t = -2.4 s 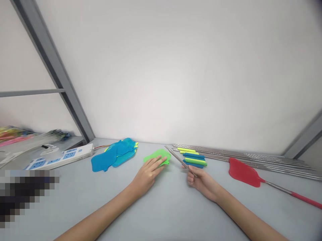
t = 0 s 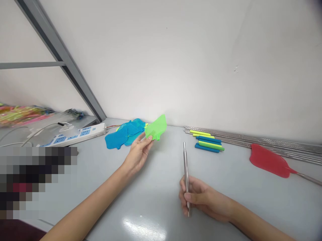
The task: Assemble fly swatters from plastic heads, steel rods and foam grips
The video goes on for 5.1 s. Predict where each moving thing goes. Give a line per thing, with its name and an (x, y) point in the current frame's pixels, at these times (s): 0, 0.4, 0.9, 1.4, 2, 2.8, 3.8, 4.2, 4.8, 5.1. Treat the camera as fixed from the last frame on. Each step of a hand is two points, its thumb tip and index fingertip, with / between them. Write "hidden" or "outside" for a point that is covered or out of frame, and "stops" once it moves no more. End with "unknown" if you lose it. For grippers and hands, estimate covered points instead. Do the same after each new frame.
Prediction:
green fly swatter head: (156, 128) (142, 130) (146, 130) (146, 130) (147, 130) (145, 130) (148, 133) (151, 134) (151, 134) (150, 136)
steel rod: (187, 178) (184, 175) (177, 171) (177, 171) (177, 171) (177, 171) (178, 172) (182, 174) (183, 177) (184, 179)
left hand: (151, 139)/(146, 130) (150, 138)/(150, 129) (152, 138)/(156, 128) (149, 136)/(154, 129) (149, 136)/(155, 132) (158, 143)/(160, 141) (162, 146)/(165, 148) (166, 149)/(170, 150) stops
right hand: (188, 196)/(186, 191) (187, 191)/(179, 187) (186, 190)/(175, 182) (186, 190)/(176, 183) (186, 190)/(176, 183) (186, 190)/(176, 183) (186, 188)/(175, 183) (188, 181)/(178, 183) (189, 182)/(180, 185) (188, 186)/(179, 191)

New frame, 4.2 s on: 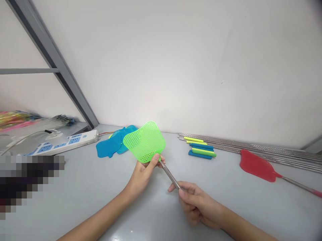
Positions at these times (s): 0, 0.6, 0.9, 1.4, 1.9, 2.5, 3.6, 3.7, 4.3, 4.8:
green fly swatter head: (145, 142) (145, 142) (144, 145) (134, 160) (144, 175) (158, 185) (161, 187) (160, 186) (159, 187) (163, 195)
steel rod: (175, 183) (177, 185) (177, 188) (177, 195) (192, 196) (204, 193) (191, 192) (191, 192) (207, 188) (192, 199)
left hand: (159, 157)/(164, 159) (160, 159)/(165, 162) (159, 159)/(164, 160) (124, 141)/(140, 145) (151, 173)/(158, 169) (168, 180)/(165, 177) (170, 181)/(167, 178) (169, 181)/(168, 177) (168, 183)/(171, 178) (171, 192)/(173, 190)
right hand: (181, 190)/(172, 192) (183, 191)/(173, 195) (181, 195)/(172, 201) (182, 200)/(172, 205) (188, 195)/(181, 203) (191, 191)/(194, 205) (192, 191)/(195, 207) (192, 191)/(195, 208) (192, 189)/(194, 200) (194, 199)/(195, 211)

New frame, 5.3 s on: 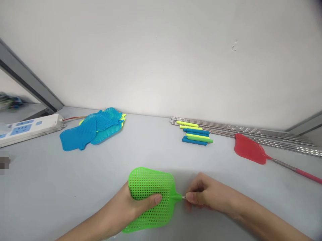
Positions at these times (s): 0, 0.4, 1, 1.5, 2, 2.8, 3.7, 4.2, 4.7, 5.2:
green fly swatter head: (151, 199) (150, 198) (139, 180) (137, 167) (134, 157) (135, 155) (121, 147) (94, 151) (83, 174) (77, 176)
steel rod: (185, 197) (185, 199) (198, 191) (201, 177) (195, 166) (196, 168) (189, 170) (171, 184) (169, 196) (163, 180)
left hand: (164, 193)/(164, 188) (161, 196)/(164, 189) (146, 176)/(151, 168) (138, 161)/(147, 164) (133, 151)/(143, 151) (134, 154)/(143, 151) (86, 137)/(120, 132) (135, 181)/(157, 158) (159, 187)/(172, 176) (153, 172)/(168, 175)
right hand: (187, 197)/(189, 211) (187, 199)/(189, 216) (192, 187)/(188, 199) (203, 173)/(200, 182) (203, 164)/(200, 176) (205, 168)/(207, 179) (200, 168)/(192, 179) (188, 186)/(184, 194) (188, 192)/(174, 199) (196, 158)/(186, 151)

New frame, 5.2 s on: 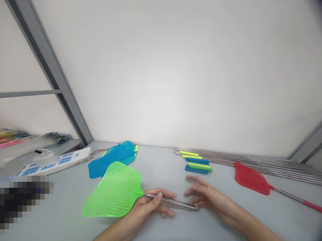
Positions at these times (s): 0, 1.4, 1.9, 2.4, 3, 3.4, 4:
green fly swatter head: (114, 191) (118, 181) (118, 181) (119, 180) (116, 181) (114, 182) (104, 182)
steel rod: (170, 201) (169, 201) (169, 201) (168, 199) (166, 197) (165, 196) (156, 182)
green foam grip: (202, 168) (200, 171) (203, 174) (202, 177) (203, 168) (199, 175) (192, 190)
left hand: (162, 193)/(174, 197) (159, 188)/(170, 191) (159, 187)/(170, 190) (159, 186)/(169, 189) (158, 185)/(168, 188) (156, 184)/(166, 186) (146, 175)/(154, 175)
right hand: (196, 182)/(189, 178) (205, 170)/(204, 170) (206, 169)/(204, 172) (200, 173)/(202, 173) (205, 170)/(203, 162) (200, 178)/(195, 170) (192, 190)/(187, 187)

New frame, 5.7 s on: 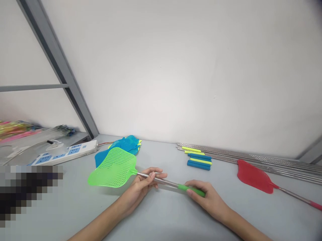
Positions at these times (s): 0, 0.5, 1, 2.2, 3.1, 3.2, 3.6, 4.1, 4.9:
green fly swatter head: (114, 168) (125, 165) (127, 163) (170, 133) (171, 143) (171, 145) (170, 147) (172, 147) (174, 139)
steel rod: (161, 180) (158, 191) (156, 201) (184, 180) (186, 191) (186, 192) (187, 193) (189, 193) (187, 189)
green foam grip: (192, 191) (179, 212) (173, 223) (190, 205) (193, 214) (193, 213) (195, 211) (197, 212) (193, 210)
left hand: (155, 173)/(162, 171) (156, 176)/(166, 178) (150, 169)/(148, 182) (175, 145)/(183, 154) (173, 155)/(180, 168) (173, 156)/(180, 169) (173, 158)/(180, 171) (177, 158)/(183, 173) (178, 152)/(185, 167)
right hand: (189, 191)/(184, 189) (178, 211)/(174, 211) (177, 223)/(170, 228) (193, 198)/(189, 215) (194, 202)/(194, 224) (193, 202)/(194, 224) (193, 200)/(196, 222) (194, 200)/(198, 219) (193, 195)/(191, 216)

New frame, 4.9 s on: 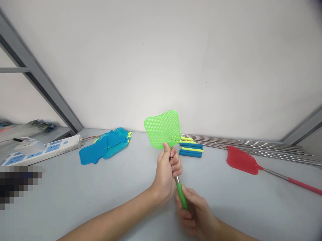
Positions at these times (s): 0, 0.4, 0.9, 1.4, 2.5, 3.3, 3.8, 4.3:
green fly swatter head: (163, 129) (161, 124) (159, 129) (159, 134) (152, 137) (149, 137) (155, 132) (162, 130)
steel rod: (177, 179) (174, 170) (175, 176) (174, 176) (173, 181) stops
green foam grip: (183, 198) (180, 189) (181, 195) (181, 195) (181, 199) (182, 203) (181, 202) (180, 202)
left hand: (166, 143)/(174, 158) (162, 132)/(171, 146) (160, 142)/(169, 155) (160, 144)/(168, 156) (159, 149)/(164, 162) (155, 150)/(164, 165) (158, 147)/(167, 161) (165, 146)/(173, 160)
right hand: (183, 183)/(181, 204) (182, 183)/(182, 205) (184, 187)/(183, 212) (186, 184)/(183, 211) (185, 186)/(187, 215) (183, 195)/(187, 219) (180, 196)/(182, 218) (177, 199)/(180, 222)

